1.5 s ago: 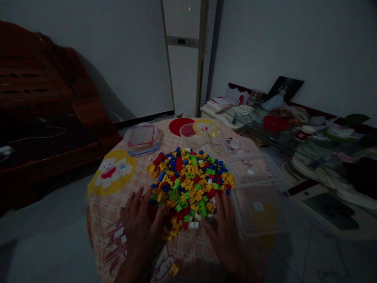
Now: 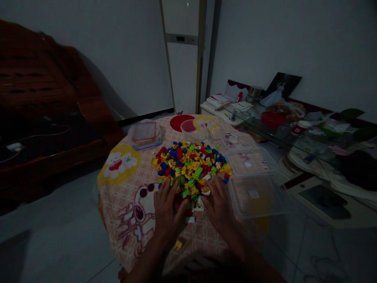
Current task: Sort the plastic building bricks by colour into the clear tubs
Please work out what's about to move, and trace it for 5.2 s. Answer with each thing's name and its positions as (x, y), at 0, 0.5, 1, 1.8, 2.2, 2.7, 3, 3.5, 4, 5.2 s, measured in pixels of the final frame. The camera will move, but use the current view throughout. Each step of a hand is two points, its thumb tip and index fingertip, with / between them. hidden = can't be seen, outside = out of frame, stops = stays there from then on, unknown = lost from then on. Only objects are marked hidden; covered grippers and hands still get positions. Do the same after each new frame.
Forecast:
long green brick: hidden hidden hidden (221, 182) (249, 195) (243, 197) (239, 198) stops
green brick: hidden hidden hidden hidden hidden hidden hidden (223, 183) (246, 192) (252, 208)
left hand: (184, 199)/(178, 181) (195, 195)/(191, 178) (196, 223)/(190, 201) (163, 181)/(161, 172) (165, 182)/(164, 173) stops
right hand: (203, 197)/(206, 182) (201, 193)/(204, 178) (211, 195)/(208, 184) (222, 183)/(218, 178) (252, 197)/(250, 192) (220, 188)/(213, 185) (192, 183)/(186, 176) (223, 180)/(219, 175) (238, 186)/(234, 181) (207, 176)/(202, 174)

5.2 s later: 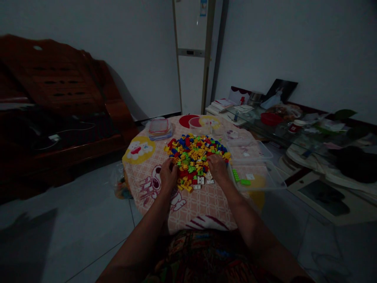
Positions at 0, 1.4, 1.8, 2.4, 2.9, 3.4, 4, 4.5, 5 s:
small green brick: hidden hidden hidden (209, 165) (222, 164) (235, 170) (249, 176) stops
small green brick: hidden hidden hidden hidden hidden hidden hidden (202, 169) (242, 175)
right hand: (209, 161)/(205, 160) (206, 171)/(200, 167) (210, 164)/(204, 161) (210, 168)/(208, 164) (221, 164)/(218, 168) (231, 167)/(228, 168) (204, 170)/(202, 169) (203, 169)/(202, 167) (238, 173)/(238, 173)

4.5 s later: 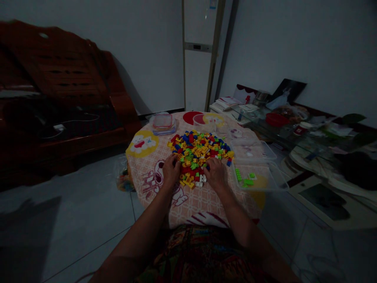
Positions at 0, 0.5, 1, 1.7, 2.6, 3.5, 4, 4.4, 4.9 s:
small green brick: (204, 166) (244, 174) hidden hidden hidden hidden hidden hidden hidden
small green brick: hidden hidden (197, 174) (197, 176) hidden (245, 186) hidden hidden hidden
green brick: hidden hidden (194, 165) (194, 165) (194, 165) (194, 166) (228, 168) (244, 172) (245, 173)
right hand: (205, 166)/(205, 165) (241, 172)/(240, 172) (200, 178)/(196, 175) (197, 177)/(196, 174) (238, 171)/(238, 168) (197, 170)/(194, 164) (227, 170)/(225, 166) (239, 169)/(238, 166) (201, 167)/(200, 167)

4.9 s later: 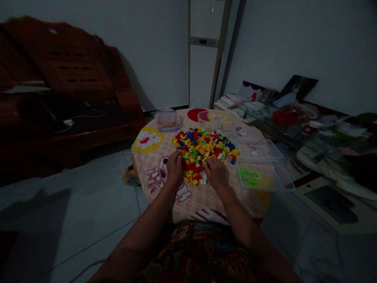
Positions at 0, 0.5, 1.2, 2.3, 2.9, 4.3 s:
right hand: (205, 164)/(204, 164) (206, 164)/(205, 166) (247, 170)/(247, 165) (205, 172)/(201, 172) (190, 175)/(187, 174) (201, 166)/(198, 167)

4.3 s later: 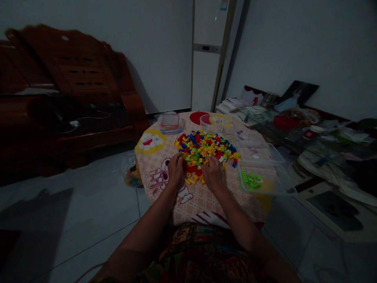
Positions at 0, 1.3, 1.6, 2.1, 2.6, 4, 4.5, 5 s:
green brick: hidden hidden hidden hidden hidden hidden (196, 152) (213, 158)
right hand: (203, 168)/(200, 169) (197, 167)/(197, 163) (197, 168)/(197, 165) (203, 163)/(202, 163) (207, 167)/(204, 167) (222, 163)/(219, 162) (196, 165)/(194, 161) (214, 162)/(213, 158)

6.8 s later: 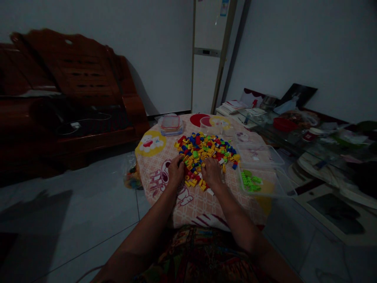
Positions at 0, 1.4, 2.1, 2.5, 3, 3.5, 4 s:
right hand: (204, 168)/(202, 164) (210, 170)/(205, 165) (216, 168)/(211, 167) (227, 165)/(223, 162) (222, 167)/(218, 165) (245, 161)/(243, 156) (216, 172)/(212, 167)

